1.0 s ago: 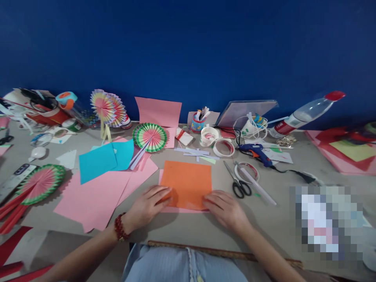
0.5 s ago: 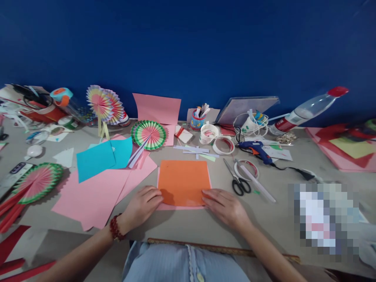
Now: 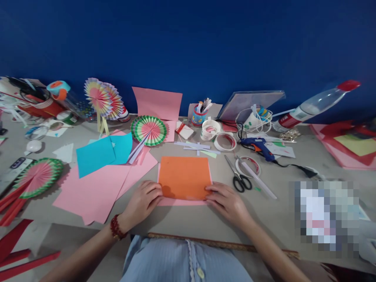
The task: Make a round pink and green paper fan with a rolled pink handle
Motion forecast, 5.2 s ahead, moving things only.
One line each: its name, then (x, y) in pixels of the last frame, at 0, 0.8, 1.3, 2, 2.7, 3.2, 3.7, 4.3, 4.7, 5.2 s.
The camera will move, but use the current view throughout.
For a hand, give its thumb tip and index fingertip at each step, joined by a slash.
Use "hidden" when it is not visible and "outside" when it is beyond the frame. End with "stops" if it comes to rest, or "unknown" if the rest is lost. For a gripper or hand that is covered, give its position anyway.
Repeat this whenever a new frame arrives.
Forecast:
left hand: (161, 196)/(162, 197) (160, 193)/(161, 195) (160, 193)/(160, 196) (158, 194)/(158, 196) (167, 207)/(172, 191) (182, 243)/(182, 202) (183, 245)/(183, 203) (183, 244)/(183, 203) (183, 243)/(186, 205) unknown
right hand: (210, 200)/(207, 199) (211, 194)/(211, 198) (188, 195)/(192, 198) (189, 194)/(195, 195) (189, 194)/(195, 195) (190, 193)/(195, 195) (190, 194)/(195, 195) (190, 195)/(195, 196) (207, 195)/(210, 198) (209, 194)/(213, 198)

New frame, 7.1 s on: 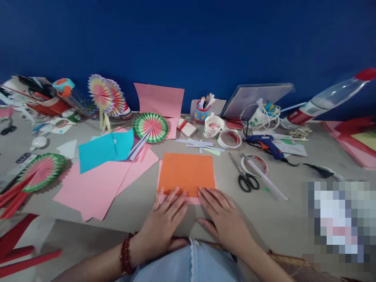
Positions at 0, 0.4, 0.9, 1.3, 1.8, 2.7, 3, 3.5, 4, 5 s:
orange paper sheet: (187, 175) (187, 174) (187, 175) (187, 175) (182, 176) (183, 182) (184, 181) (188, 181) (189, 178) (186, 180)
left hand: (188, 243)/(191, 204) (170, 231)/(169, 192) (174, 227)/(173, 190) (173, 226)/(172, 190) (152, 199)/(153, 188) (154, 183)/(156, 182) (175, 200)/(181, 200) (162, 194)/(168, 196) (182, 190)/(187, 188) (171, 185)/(178, 187)
right hand: (200, 215)/(197, 193) (202, 213)/(197, 194) (210, 215)/(205, 195) (207, 201)/(202, 192) (198, 193)/(198, 197) (196, 200)/(188, 200) (199, 198)/(189, 199) (207, 194)/(197, 196) (204, 191)/(197, 191) (210, 202)/(208, 189)

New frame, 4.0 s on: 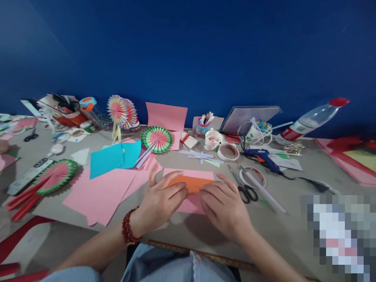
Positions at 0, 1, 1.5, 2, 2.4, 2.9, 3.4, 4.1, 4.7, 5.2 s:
orange paper sheet: (190, 184) (188, 184) (184, 186) (201, 167) (189, 183) (202, 190) (195, 189) (191, 184) (192, 187) (192, 183)
left hand: (184, 195)/(188, 193) (174, 190)/(181, 192) (183, 202)/(179, 201) (175, 182)/(186, 179) (186, 195)/(192, 191) (172, 188)/(185, 184) (171, 182)/(178, 178) (169, 198)/(178, 194) (167, 203)/(179, 198) (168, 197)/(176, 193)
right hand: (204, 196)/(197, 197) (208, 206)/(207, 194) (189, 214)/(182, 208) (213, 232)/(203, 231) (205, 202)/(197, 199) (224, 202)/(212, 198) (224, 191)/(211, 187) (219, 206)/(209, 202) (221, 211)/(212, 207) (221, 207)/(212, 203)

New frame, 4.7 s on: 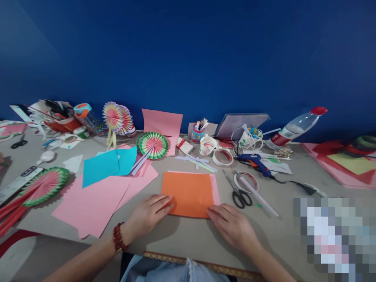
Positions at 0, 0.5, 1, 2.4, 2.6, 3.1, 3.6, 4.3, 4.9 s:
orange paper sheet: (187, 194) (187, 191) (186, 198) (188, 202) stops
lavender paper sheet: (239, 125) (239, 125) (239, 125) (214, 167) (203, 183) (190, 184) (240, 180) (195, 185) (148, 176)
clear plastic packet with flower-cutout card: hidden hidden hidden (198, 148) (175, 157) (162, 166) (171, 172) (10, 206) (15, 195)
left hand: (163, 211)/(175, 206) (164, 204)/(172, 200) (159, 214)/(169, 210) (178, 185)/(179, 162) (175, 181)/(179, 187) (167, 185)/(170, 187) (152, 182)/(154, 179) (57, 175)/(56, 182) (53, 188)/(59, 193)
right hand: (217, 217)/(207, 213) (217, 213)/(208, 209) (210, 224)/(206, 221) (242, 135)/(227, 141) (239, 144)/(230, 138) (219, 186)/(219, 190) (265, 177)/(268, 175) (216, 178)/(214, 176) (166, 168)/(168, 166)

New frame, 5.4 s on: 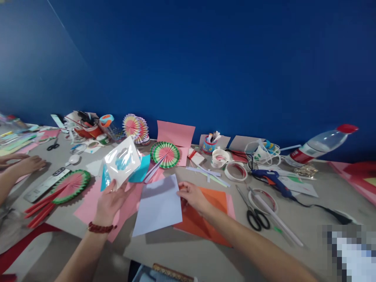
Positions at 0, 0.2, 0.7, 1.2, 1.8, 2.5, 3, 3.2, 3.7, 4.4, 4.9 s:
orange paper sheet: (201, 217) (201, 217) (201, 217) (201, 217) (201, 217) (201, 217) (201, 217) (201, 217) (201, 217) (201, 217) (212, 209)
lavender paper sheet: (159, 205) (157, 206) (143, 172) (131, 186) stops
clear plastic packet with flower-cutout card: (123, 161) (128, 158) (123, 153) (119, 161) (184, 175) (231, 152) (257, 125) (258, 133) (254, 139) stops
left hand: (117, 180)/(119, 174) (121, 172)/(122, 167) (115, 169)/(115, 161) (110, 179)/(110, 173) (169, 190)/(170, 181) (179, 192)/(183, 179) (175, 206)/(180, 206) (179, 210)/(183, 213) (180, 212)/(186, 214) (177, 210)/(183, 208) (173, 214)/(179, 206)
right hand: (176, 194)/(177, 190) (173, 194)/(175, 190) (158, 171)/(157, 165) (144, 169)/(146, 169) (208, 178)/(202, 180) (273, 151)/(254, 150) (291, 121)/(278, 120) (287, 127)/(276, 125) (275, 136)/(268, 127) (242, 208)/(231, 199) (229, 202)/(223, 190)

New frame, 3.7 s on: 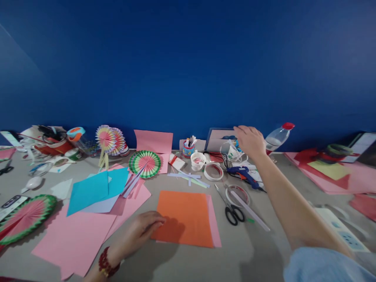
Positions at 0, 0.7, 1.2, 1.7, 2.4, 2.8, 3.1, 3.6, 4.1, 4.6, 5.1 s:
left hand: (161, 222)/(167, 223) (158, 221)/(165, 217) (155, 225)/(161, 216) (156, 236)/(162, 231) (157, 232)/(163, 229) (162, 232)/(162, 235) (160, 230)/(160, 233) (159, 223)/(158, 228) (159, 223)/(156, 227) stops
right hand: (240, 136)/(235, 128) (219, 206)/(209, 200) (208, 202)/(203, 191) (205, 242)/(199, 235) (206, 237)/(200, 236) (204, 237)/(200, 237) (203, 233)/(202, 237) (203, 229)/(206, 234) (188, 226)/(193, 230) stops

